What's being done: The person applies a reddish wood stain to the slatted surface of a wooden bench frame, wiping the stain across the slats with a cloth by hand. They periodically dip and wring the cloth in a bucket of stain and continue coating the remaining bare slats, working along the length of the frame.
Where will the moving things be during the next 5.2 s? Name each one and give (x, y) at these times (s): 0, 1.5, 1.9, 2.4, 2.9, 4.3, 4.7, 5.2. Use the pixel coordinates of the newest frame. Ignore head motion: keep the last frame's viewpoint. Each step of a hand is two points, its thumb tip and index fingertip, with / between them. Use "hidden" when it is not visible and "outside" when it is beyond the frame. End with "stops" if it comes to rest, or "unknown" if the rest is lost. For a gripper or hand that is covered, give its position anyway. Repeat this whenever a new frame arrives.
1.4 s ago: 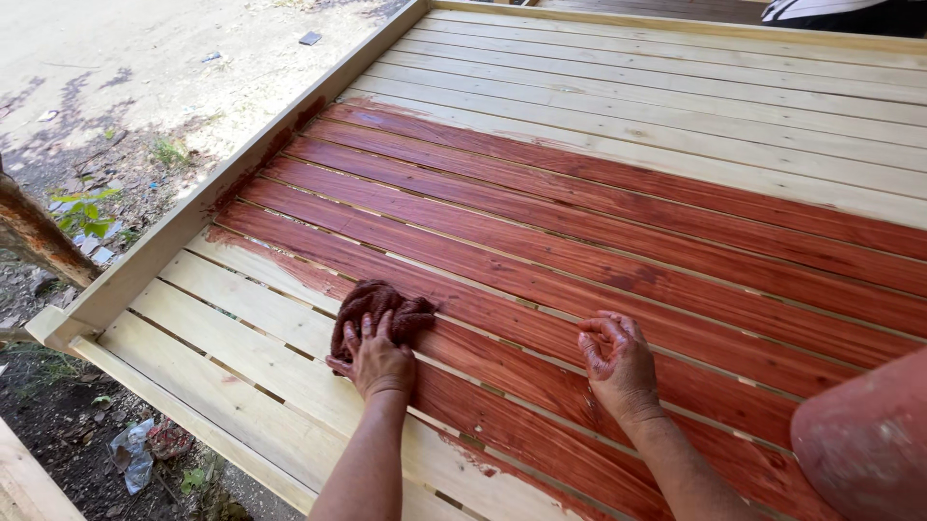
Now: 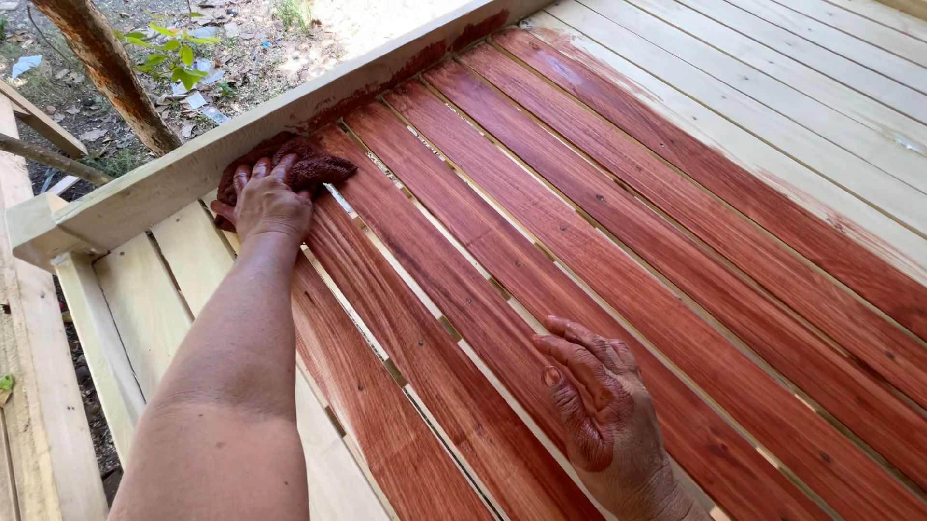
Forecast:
dark red stain-soaked cloth: (282, 169) outside (390, 434) (285, 307) (227, 232) (276, 313) (372, 465) outside
left hand: (312, 197)/(293, 157) outside (419, 475)/(399, 406) (324, 329)/(295, 282) (266, 255)/(240, 215) (316, 346)/(296, 296) (418, 510)/(392, 444) outside/(394, 520)
right hand: (551, 369)/(540, 336) outside outside (596, 474)/(568, 447) (568, 429)/(545, 409) outside outside outside

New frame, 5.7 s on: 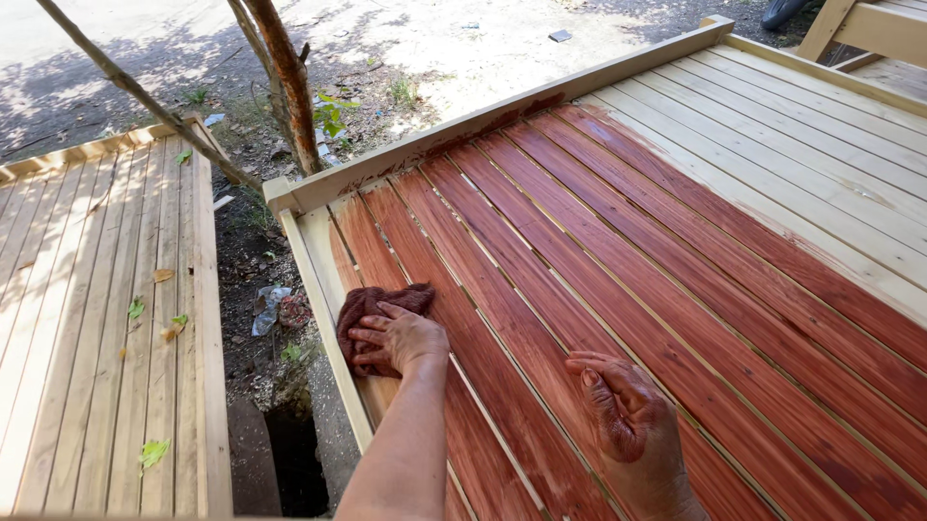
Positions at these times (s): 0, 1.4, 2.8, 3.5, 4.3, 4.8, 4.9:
dark red stain-soaked cloth: (380, 317) (332, 221) (312, 224) (345, 270) (432, 392) (418, 420) (423, 425)
left hand: (416, 318)/(375, 302) (334, 239)/(334, 216) (332, 233)/(294, 206) (363, 284)/(322, 261) (438, 386)/(403, 384) (469, 434)/(404, 420) (491, 448)/(418, 415)
right hand: (592, 373)/(575, 363) (482, 341)/(471, 344) (496, 336)/(485, 340) (539, 371)/(522, 366) (552, 509)/(535, 489) outside/(539, 499) (553, 515)/(535, 494)

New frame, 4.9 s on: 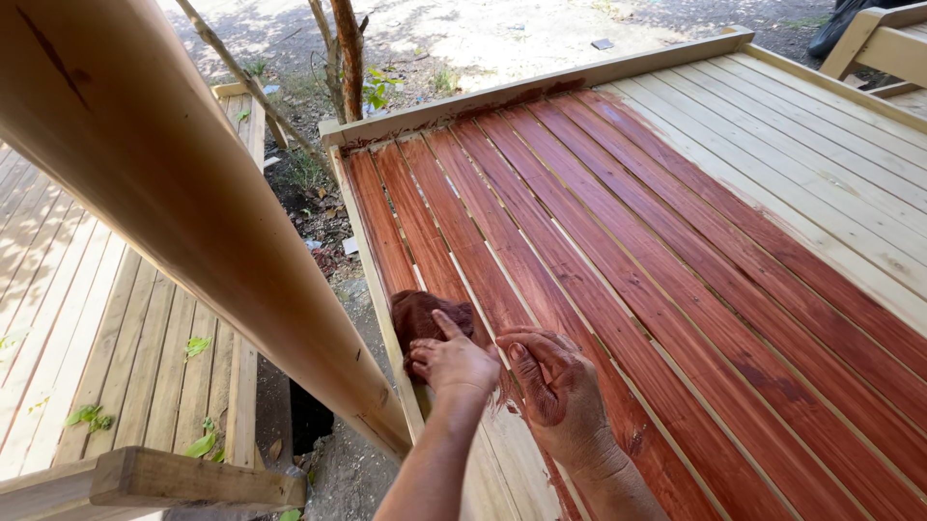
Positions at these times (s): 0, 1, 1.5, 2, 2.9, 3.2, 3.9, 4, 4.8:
dark red stain-soaked cloth: (427, 323) (378, 213) (364, 168) (365, 171) (428, 293) (445, 335) (384, 227) (380, 217) (365, 176)
left hand: (479, 348)/(424, 316) (386, 237)/(376, 203) (363, 188)/(360, 159) (353, 186)/(372, 165) (432, 310)/(433, 295) (468, 375)/(443, 331) (397, 245)/(377, 220) (391, 230)/(371, 208) (356, 189)/(364, 168)
right hand: (512, 349)/(503, 342) (531, 294)/(522, 293) (476, 271)/(467, 276) (484, 254)/(474, 256) (537, 326)/(521, 318) (521, 333)/(507, 324) (541, 295)/(528, 294) (543, 291)/(531, 290) (519, 271)/(509, 267)

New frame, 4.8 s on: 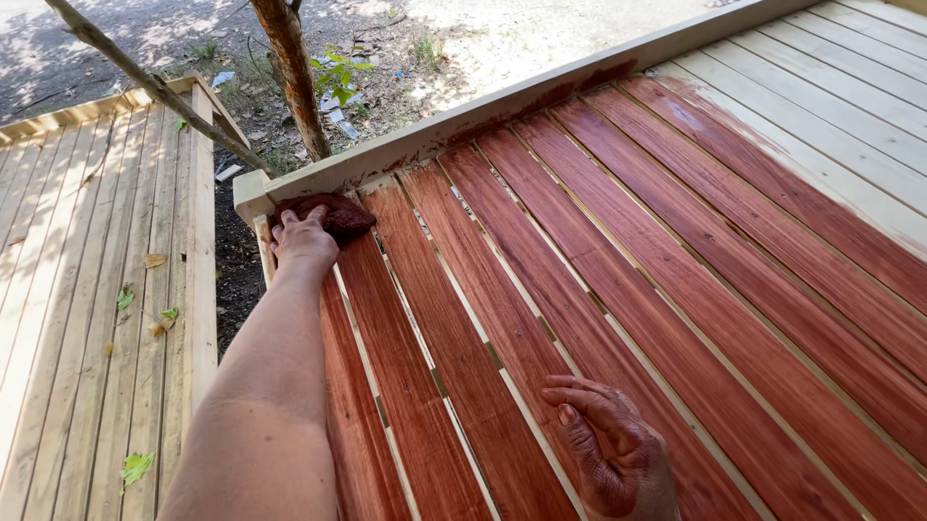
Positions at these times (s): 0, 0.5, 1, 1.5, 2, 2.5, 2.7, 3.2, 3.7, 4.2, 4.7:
dark red stain-soaked cloth: (324, 220) (350, 270) (419, 399) outside outside (517, 470) (500, 431) outside (565, 405) outside (673, 474)
left hand: (313, 242)/(323, 207) (346, 293)/(358, 260) (416, 432)/(429, 385) outside outside (506, 505)/(519, 436) (506, 480)/(520, 423) outside (555, 444)/(580, 395) outside outside/(683, 483)
right hand: (571, 412)/(552, 396) outside/(644, 495) outside outside outside outside outside outside outside outside outside

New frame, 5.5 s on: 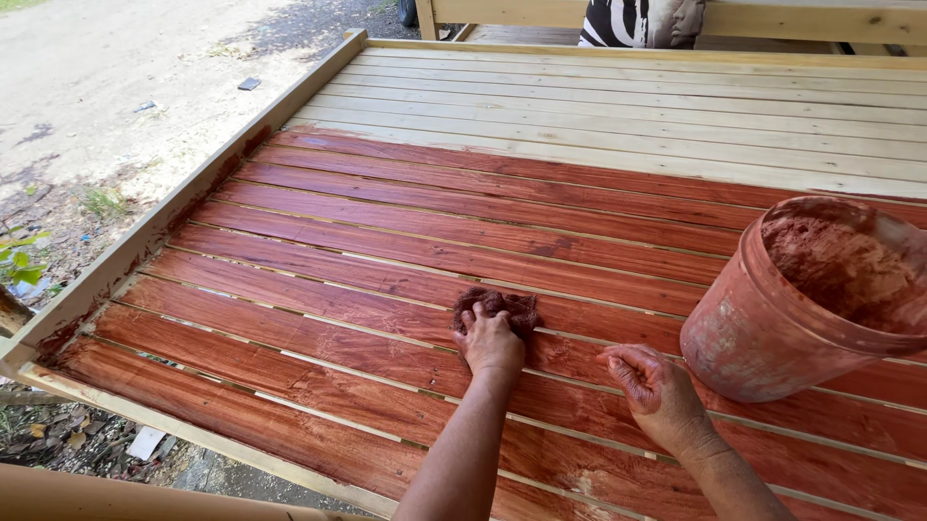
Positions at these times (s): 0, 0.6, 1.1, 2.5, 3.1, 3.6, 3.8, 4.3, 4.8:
dark red stain-soaked cloth: (494, 313) (397, 322) (428, 366) (580, 407) (386, 370) (389, 381) (381, 365) (374, 369) (367, 376)
left hand: (506, 336)/(510, 321) (399, 346)/(398, 323) (438, 404)/(441, 380) (589, 450)/(601, 412) (439, 355)/(434, 342) (443, 376)/(446, 375) (441, 351)/(437, 353) (407, 357)/(418, 351) (427, 362)/(427, 363)
right hand: (611, 361)/(604, 358) (580, 351)/(574, 347) (551, 351)/(546, 346) (586, 359)/(581, 356) (594, 362)/(591, 357) (567, 376)/(570, 374) (569, 372)/(572, 368) (586, 378)/(587, 377) (618, 394)/(619, 392)

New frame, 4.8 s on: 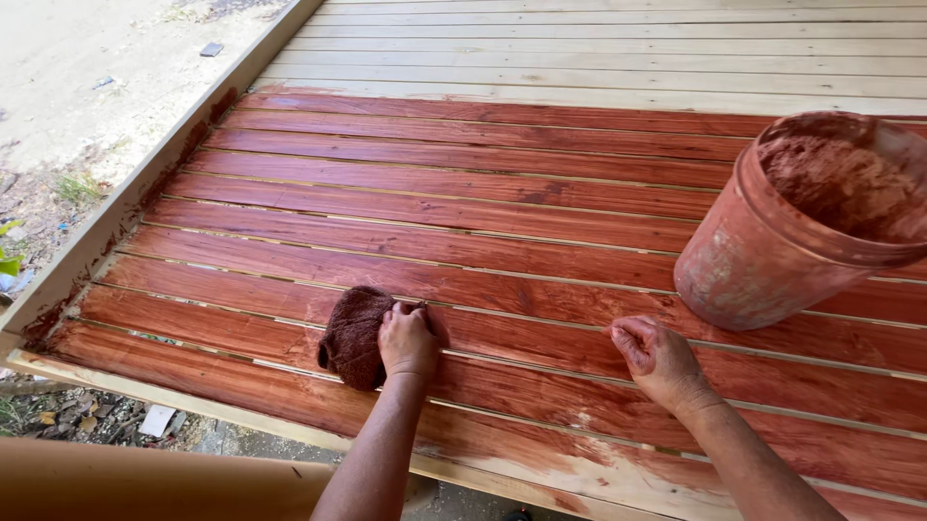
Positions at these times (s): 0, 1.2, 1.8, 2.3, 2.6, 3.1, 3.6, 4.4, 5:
dark red stain-soaked cloth: (364, 336) (425, 363) (603, 404) (458, 371) (345, 344) (389, 372) (530, 406) (728, 458) (499, 393)
left hand: (423, 317)/(422, 318) (478, 360)/(481, 351) (685, 476)/(691, 467) (445, 403)/(446, 408) (350, 381)/(356, 379) (453, 409)/(455, 409) (539, 432)/(550, 388) (723, 475)/(725, 425) (461, 395)/(475, 380)
right hand: (613, 331)/(614, 330) (710, 367)/(704, 365) (664, 361)/(660, 354) (636, 348)/(630, 348) (610, 358)/(607, 354) (608, 358)/(607, 354) (628, 358)/(625, 355) (668, 352)/(663, 347) (682, 362)/(677, 360)

